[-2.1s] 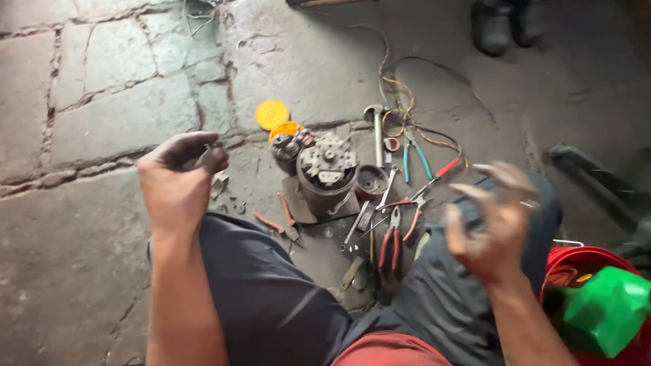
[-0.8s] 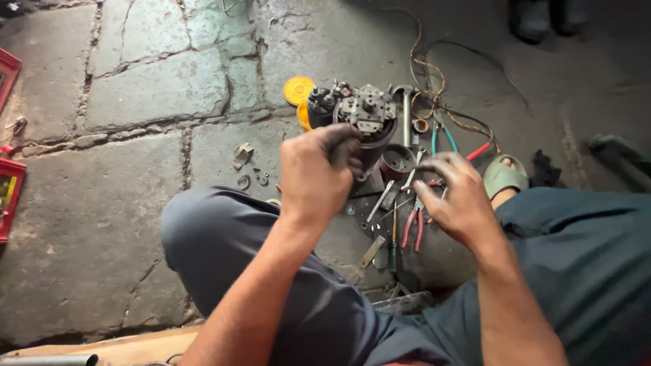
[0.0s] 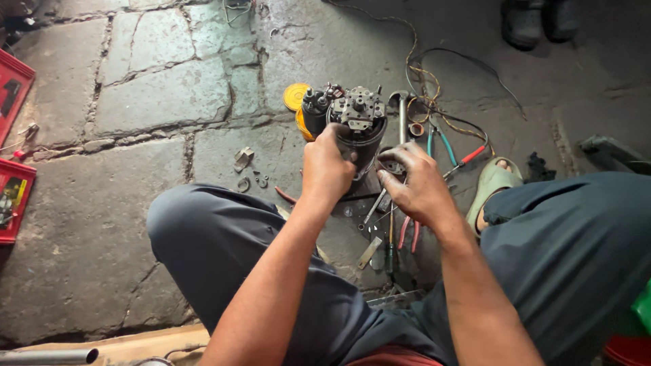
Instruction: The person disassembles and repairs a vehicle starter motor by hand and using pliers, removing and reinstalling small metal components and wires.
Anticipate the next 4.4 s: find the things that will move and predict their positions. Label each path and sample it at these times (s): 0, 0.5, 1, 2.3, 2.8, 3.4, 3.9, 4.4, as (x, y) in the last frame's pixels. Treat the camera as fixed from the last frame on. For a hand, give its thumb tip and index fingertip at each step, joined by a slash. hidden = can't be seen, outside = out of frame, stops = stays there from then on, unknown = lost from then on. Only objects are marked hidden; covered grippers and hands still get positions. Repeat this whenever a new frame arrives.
starter motor: (353, 122) (353, 121) (348, 122) (345, 129) (356, 118) (349, 108) (355, 120) (355, 121)
left hand: (349, 154)/(344, 132) (354, 144)/(343, 128) (348, 142)/(339, 129) (345, 154)/(319, 136) (359, 144)/(335, 132) (347, 132)/(320, 116) (353, 140)/(332, 118) (353, 140)/(332, 119)
right hand: (383, 175)/(383, 159) (380, 175)/(382, 158) (377, 177)/(380, 153) (402, 213)/(416, 193) (404, 234)/(413, 213) (419, 233)/(427, 209) (477, 126)/(507, 77) (370, 155)/(391, 117)

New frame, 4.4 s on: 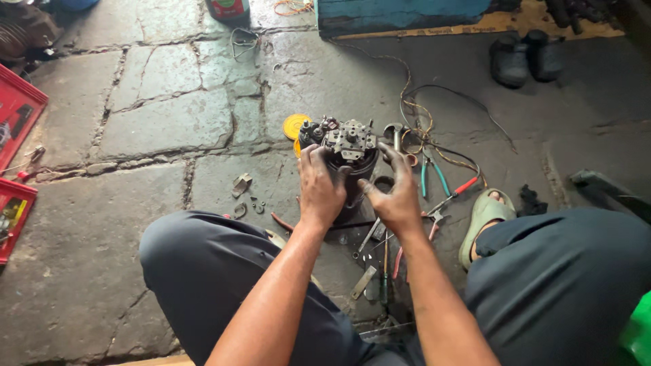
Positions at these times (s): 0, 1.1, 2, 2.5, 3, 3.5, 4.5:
left hand: (346, 169)/(326, 149) (348, 169)/(326, 153) (343, 170)/(331, 155) (339, 168)/(331, 154) (298, 107)/(303, 106) (290, 126)/(298, 136) (351, 180)/(340, 140)
right hand: (363, 183)/(383, 147) (355, 184)/(380, 138) (347, 170)/(380, 138) (346, 173)/(380, 137) (347, 172)/(379, 141) (356, 174)/(373, 141) (356, 167)/(362, 157)

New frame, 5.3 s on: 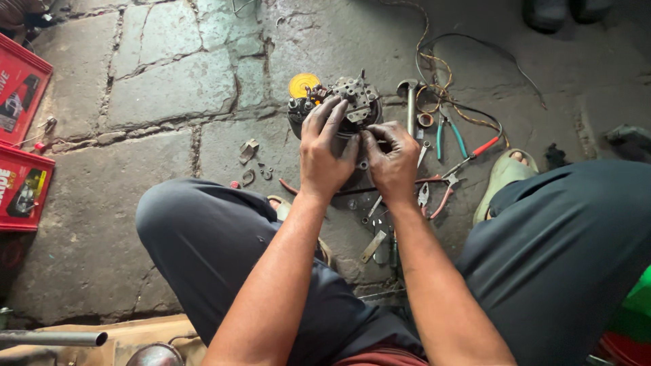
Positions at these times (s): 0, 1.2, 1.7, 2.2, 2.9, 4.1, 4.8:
starter motor: (348, 112) (339, 111) (340, 118) (343, 116) (345, 113) (329, 111) (344, 107)
pliers with dull red handles: (446, 186) (446, 186) (446, 186) (446, 186) (446, 186) (438, 158) (406, 42)
left hand: (355, 137)/(343, 101) (351, 127)/(319, 88) (351, 134)/(328, 89) (353, 133)/(330, 89) (362, 131)/(307, 115) (350, 141)/(299, 135) (367, 127)/(315, 123)
right hand: (366, 134)/(369, 129) (479, 148)/(478, 151) (442, 176)/(438, 179) (437, 180)/(434, 184) (391, 219)/(394, 213) (430, 189)/(433, 195) (471, 86)/(461, 58)

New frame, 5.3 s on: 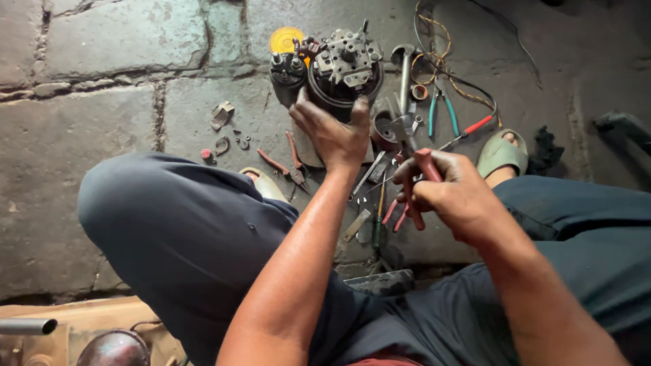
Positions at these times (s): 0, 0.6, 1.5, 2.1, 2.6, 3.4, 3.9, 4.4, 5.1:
starter motor: (340, 73) (345, 85) (348, 78) (355, 78) (357, 73) (350, 69) (347, 70) (351, 71) (351, 75)
pliers with dull red handles: (413, 168) (422, 177) (396, 210) stops
left hand: (364, 99)/(305, 87) (362, 109)/(318, 60) (370, 107)/(313, 63) (366, 108)/(305, 63) (369, 106)/(322, 59) (358, 111)/(351, 101) (356, 108)/(349, 98) (358, 106)/(342, 94) (358, 109)/(351, 99)
right hand: (420, 190)/(399, 178) (412, 187)/(408, 179) (409, 28)/(387, 29) (424, 38)/(361, 48) (390, 94)/(389, 44) (364, 105)/(372, 65) (365, 107)/(372, 68) (366, 101)/(377, 71) (369, 106)/(376, 72)

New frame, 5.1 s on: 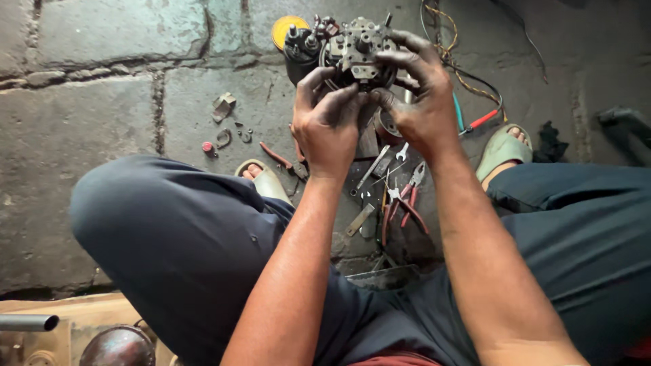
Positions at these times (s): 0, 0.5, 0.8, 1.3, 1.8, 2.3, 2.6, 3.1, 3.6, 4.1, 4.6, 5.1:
flat metal saw blade piece: (360, 220) (360, 220) (349, 219) (363, 154) (425, 178) (403, 155) (392, 139) (420, 115) (423, 102) (443, 113) (438, 132) (421, 127)
left hand: (360, 97)/(353, 85) (353, 96)/(346, 86) (358, 96)/(351, 85) (352, 94)/(346, 82) (374, 100)/(365, 105) (358, 91)/(350, 103) (357, 92)/(354, 101) (356, 91)/(354, 99) (355, 91)/(357, 96) (360, 90)/(362, 97) (358, 90)/(358, 98) (358, 89)/(353, 104)
right hand: (372, 93)/(382, 54) (375, 212)/(384, 207) (361, 222)/(373, 213) (367, 150)/(366, 147) (402, 131)/(392, 135) (373, 119)/(365, 127) (373, 123)/(370, 131) (394, 109)/(397, 111) (395, 93)/(395, 95) (385, 127)/(388, 126) (377, 127)/(364, 134) (369, 117)/(355, 127)

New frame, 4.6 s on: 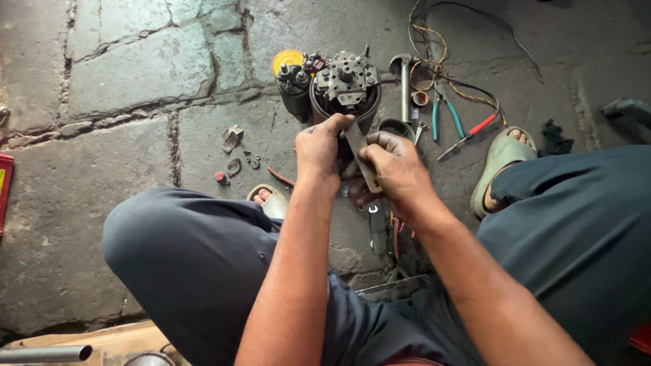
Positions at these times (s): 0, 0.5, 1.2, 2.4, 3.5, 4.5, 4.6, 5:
flat metal saw blade piece: (361, 155) (357, 153) (356, 150) (462, 165) (483, 124) (375, 149) stops
left hand: (348, 117)/(349, 124) (349, 116)/(345, 129) (347, 116)/(347, 132) (346, 231)/(348, 243) (370, 219)/(363, 216) (350, 130)/(356, 133) stops
right hand: (366, 148)/(356, 154) (359, 139)/(349, 149) (358, 139)/(351, 149) (474, 129)/(466, 141) (474, 137)/(471, 132) (356, 146)/(353, 141) (357, 143)/(354, 137) (359, 141)/(357, 139)

